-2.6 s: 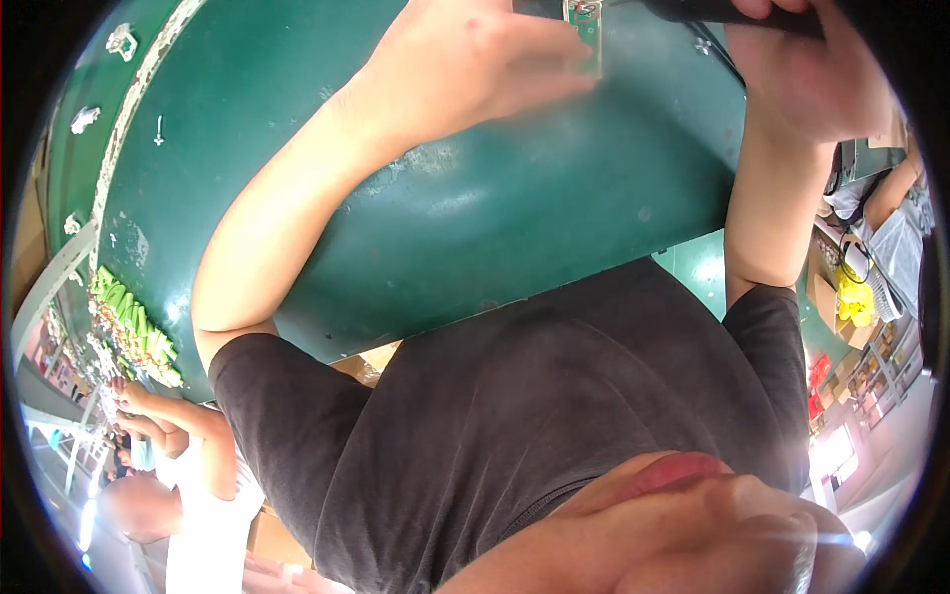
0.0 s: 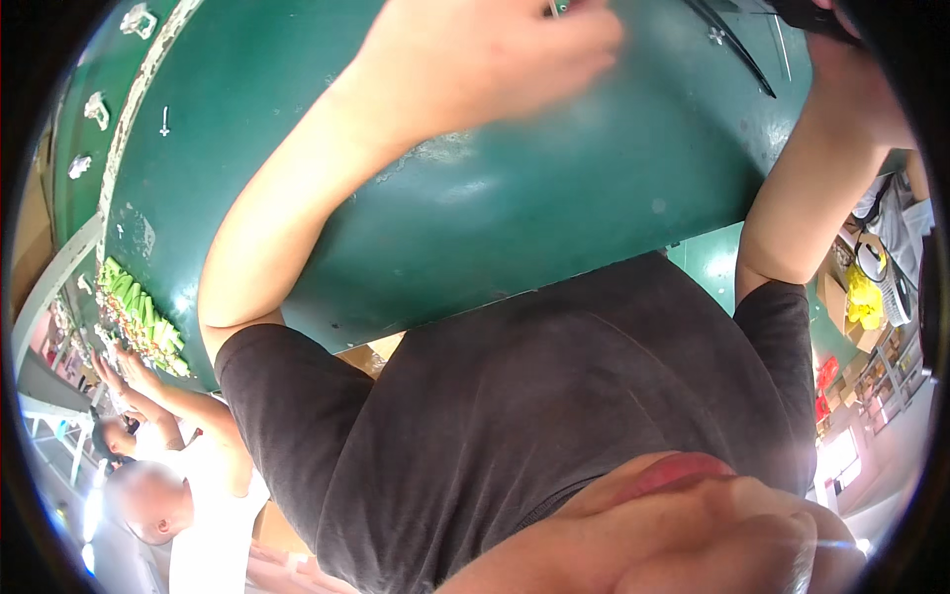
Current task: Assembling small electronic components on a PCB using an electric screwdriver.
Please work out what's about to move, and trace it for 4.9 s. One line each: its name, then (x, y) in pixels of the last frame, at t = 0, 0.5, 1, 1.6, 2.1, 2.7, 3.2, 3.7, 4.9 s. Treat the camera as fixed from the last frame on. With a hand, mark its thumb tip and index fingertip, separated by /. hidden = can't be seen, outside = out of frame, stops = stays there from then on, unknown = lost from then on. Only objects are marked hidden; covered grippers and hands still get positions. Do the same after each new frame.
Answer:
black electric screwdriver: hidden (771, 25) (718, 12) outside outside outside hidden hidden outside
green PCB in plastic housing: (560, 7) (598, 40) (594, 48) (606, 39) hidden hidden hidden hidden hidden
green PCB in plastic housing: hidden hidden hidden hidden hidden hidden outside (584, 6) (586, 18)
left hand: (571, 49)/(576, 33) (580, 73)/(585, 35) (583, 77)/(587, 34) (605, 83)/(604, 42) unknown

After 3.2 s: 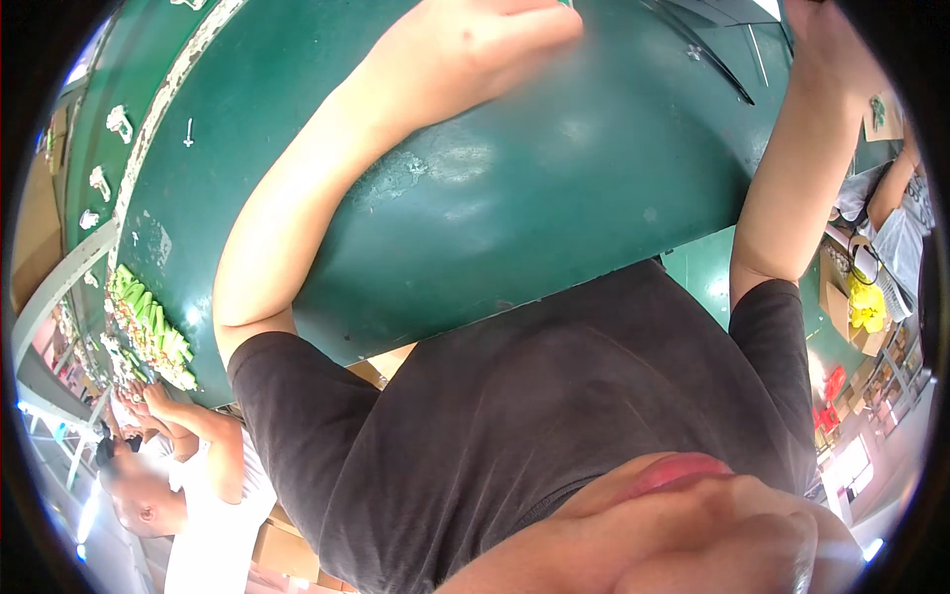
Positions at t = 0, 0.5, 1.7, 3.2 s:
green PCB in plastic housing: (566, 3) (567, 34) (569, 46) hidden
left hand: (551, 45)/(552, 38) (549, 56)/(566, 5) (556, 68)/(559, 33) outside

